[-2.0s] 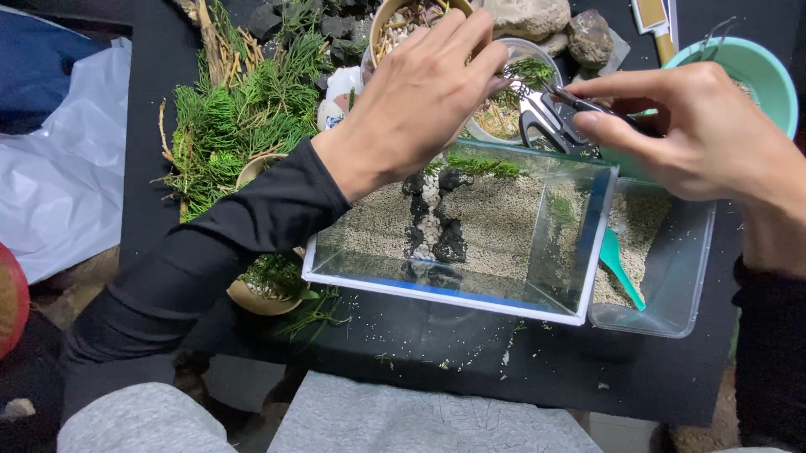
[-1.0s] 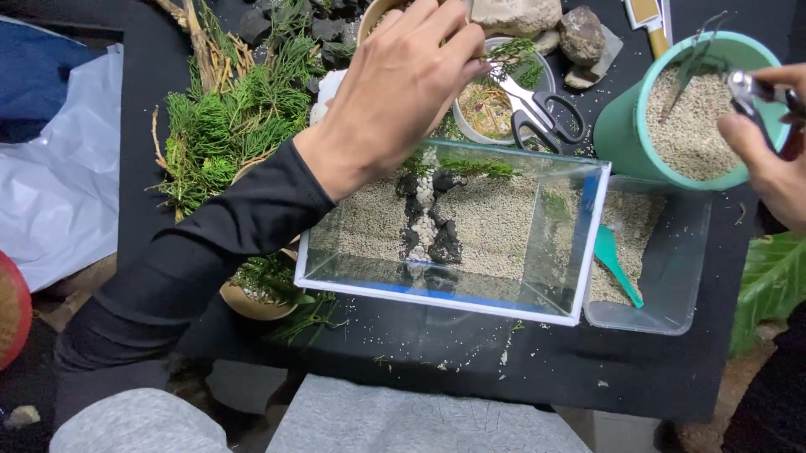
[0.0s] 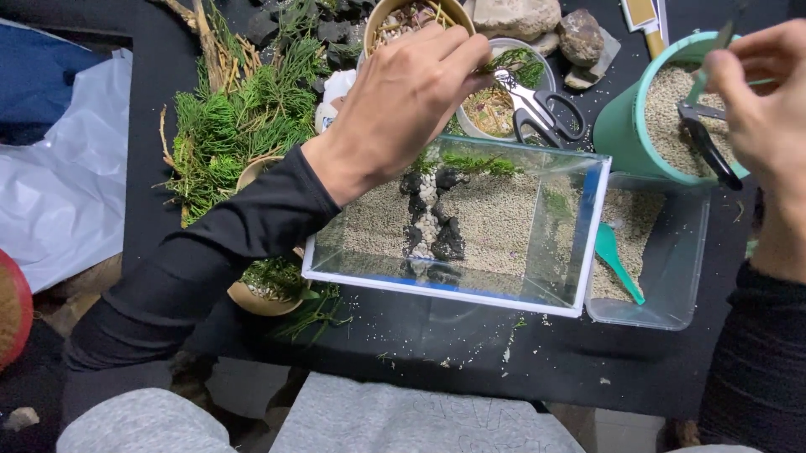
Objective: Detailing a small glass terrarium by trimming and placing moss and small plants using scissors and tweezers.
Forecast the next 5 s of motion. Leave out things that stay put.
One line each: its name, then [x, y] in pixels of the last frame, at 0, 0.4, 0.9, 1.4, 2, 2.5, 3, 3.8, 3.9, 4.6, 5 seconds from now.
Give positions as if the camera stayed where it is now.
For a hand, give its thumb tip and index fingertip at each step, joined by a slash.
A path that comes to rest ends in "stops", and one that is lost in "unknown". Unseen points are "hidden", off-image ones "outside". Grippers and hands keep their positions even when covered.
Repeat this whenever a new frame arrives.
long metal tweezers: [710, 65] [594, 104] [585, 106] [577, 95] [573, 101] [576, 122] [574, 156] [591, 119] [593, 118] [582, 187] [570, 196]
short dark green sprig: [514, 62] [521, 71] [520, 77] [520, 75] [523, 79] [537, 82] [543, 80] [543, 85] [544, 86] [559, 154] [543, 172]
left hand: [481, 83]/[479, 68] [488, 89]/[484, 84] [487, 91]/[487, 77] [487, 90]/[491, 71] [491, 91]/[490, 78] [504, 109]/[511, 69] [491, 98]/[489, 90] [500, 116]/[488, 108] [499, 117]/[488, 109] [541, 170]/[531, 112] [530, 152]/[496, 164]
right hand: [709, 54]/[724, 55] [605, 118]/[607, 99] [605, 112]/[594, 93] [582, 101]/[573, 83] [576, 100]/[565, 83] [598, 111]/[587, 96] [607, 150]/[601, 110] [615, 118]/[604, 87] [611, 112]/[599, 87] [611, 170]/[606, 156] [597, 188]/[584, 177]

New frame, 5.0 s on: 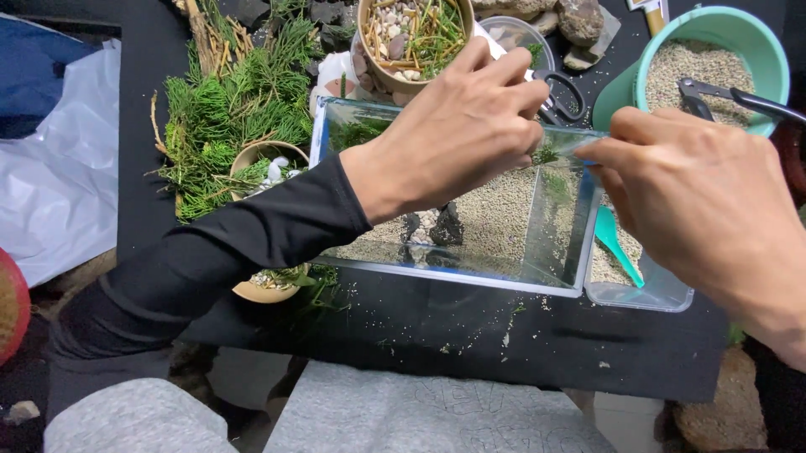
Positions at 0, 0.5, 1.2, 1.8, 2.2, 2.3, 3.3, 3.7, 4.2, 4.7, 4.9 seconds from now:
long metal tweezers: [579, 157] [572, 155] [605, 194] [596, 210] [582, 212] stops
left hand: [531, 133]/[496, 145] [532, 128]/[513, 146] [528, 140]/[498, 156] [526, 136]/[499, 151] [534, 133]/[510, 146] [533, 134]/[509, 148] [533, 142]/[524, 154] [532, 134]/[516, 155] [531, 134]/[557, 129] [533, 132]/[548, 132] [531, 134]/[530, 143]
right hand: [599, 168]/[586, 159] [625, 185]/[615, 170] [648, 206]/[642, 185] [641, 233]/[629, 199] [612, 249]/[610, 215] [613, 247]/[611, 212] [617, 242]/[608, 209] [616, 245]/[605, 210] [612, 242]/[605, 212] stops

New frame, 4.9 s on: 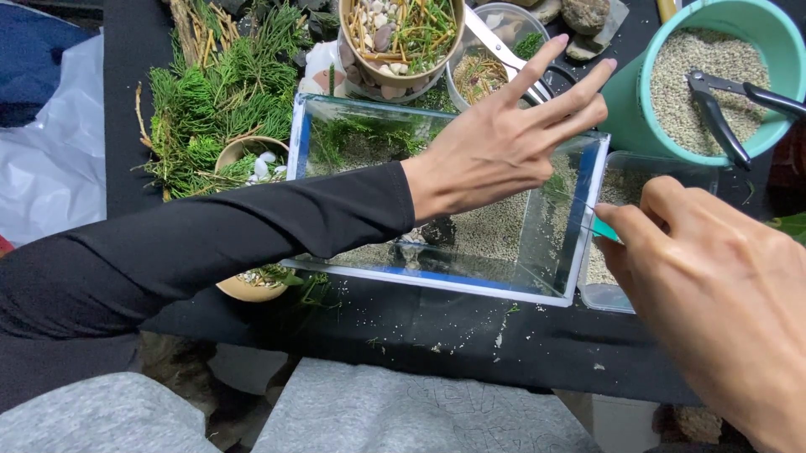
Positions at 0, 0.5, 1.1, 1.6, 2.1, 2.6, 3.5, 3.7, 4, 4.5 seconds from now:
long metal tweezers: [582, 211] [581, 208] [569, 192] [575, 186] hidden hidden hidden hidden [577, 181] [628, 200]
left hand: [531, 129]/[531, 138] [531, 126]/[531, 135] [564, 134]/[554, 136] [509, 130]/[536, 139] [493, 111]/[537, 123] [490, 106]/[521, 120] [489, 117]/[504, 130] [493, 117]/[511, 129] [505, 124]/[549, 125] [335, 115]/[303, 26]
right hand: [613, 243]/[606, 213] [610, 246]/[609, 215] [637, 235]/[593, 193] [631, 214]/[617, 202] [577, 193]/[578, 210] [573, 185]/[576, 205] [582, 170]/[588, 198] [584, 175]/[587, 196] [635, 209]/[608, 199] [663, 225]/[648, 179]

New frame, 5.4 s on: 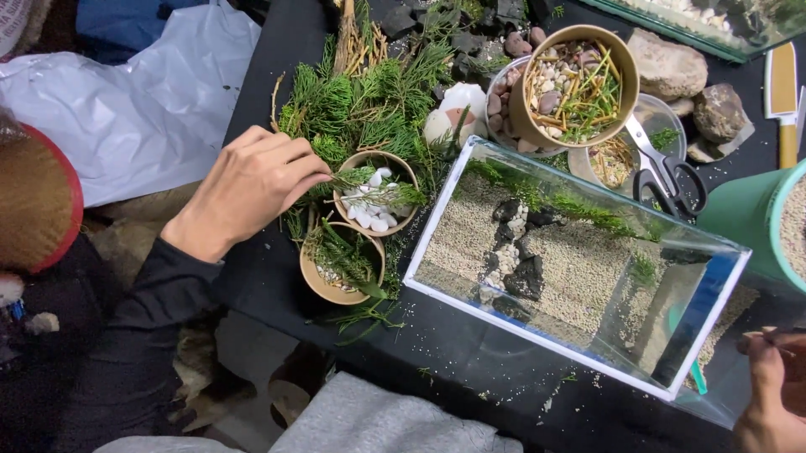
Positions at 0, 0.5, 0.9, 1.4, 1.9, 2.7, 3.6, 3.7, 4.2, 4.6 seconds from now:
long metal tweezers: [774, 333] [775, 326] [778, 326] [777, 326] [766, 320] [734, 308] [722, 279] [723, 283] [708, 287] [704, 276]
long bright green sprig: [378, 193] [377, 188] [381, 191] [384, 184] [387, 173] [681, 160] [717, 226] [708, 214] [690, 234] [686, 231]
left hand: [326, 181]/[322, 169] [323, 178]/[318, 167] [346, 207]/[332, 186] [343, 195]/[333, 180] [341, 173]/[334, 168] [553, 149]/[534, 149] [615, 226]/[613, 219] [618, 226]/[609, 220] [616, 234]/[600, 229] [618, 244]/[604, 232]
right hand: [763, 336]/[760, 337] [741, 330]/[772, 311] [745, 332]/[789, 308] [744, 334]/[784, 310] [734, 328]/[785, 307] [722, 318]/[750, 294] [719, 284]/[728, 258] [720, 290]/[726, 267] [709, 300]/[713, 268] [718, 299]/[711, 263]

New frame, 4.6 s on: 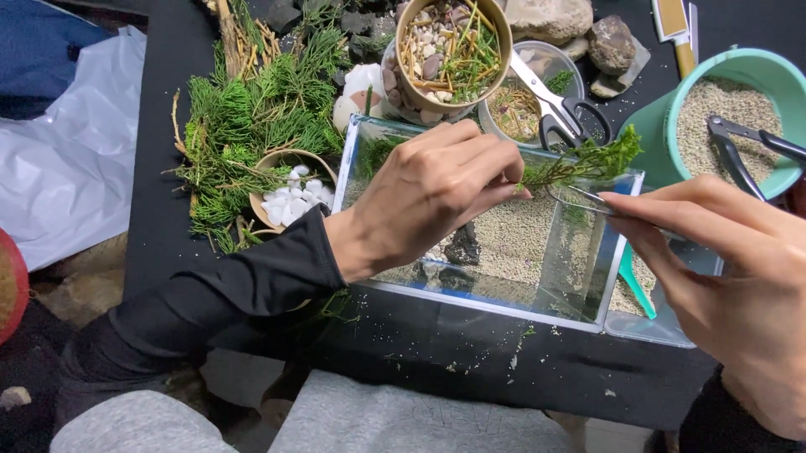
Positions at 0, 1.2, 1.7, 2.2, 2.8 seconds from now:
long metal tweezers: [598, 204] [611, 196] [663, 208] [694, 236] [695, 245]
left hand: [520, 191]/[504, 182] [565, 174]/[535, 204] [561, 178]/[543, 203] [578, 181]/[547, 204] [583, 181]/[555, 203]
right hand: [614, 223]/[601, 190] [661, 221]/[646, 206] [688, 222]/[693, 191] [745, 262]/[731, 233] [740, 281]/[727, 246]

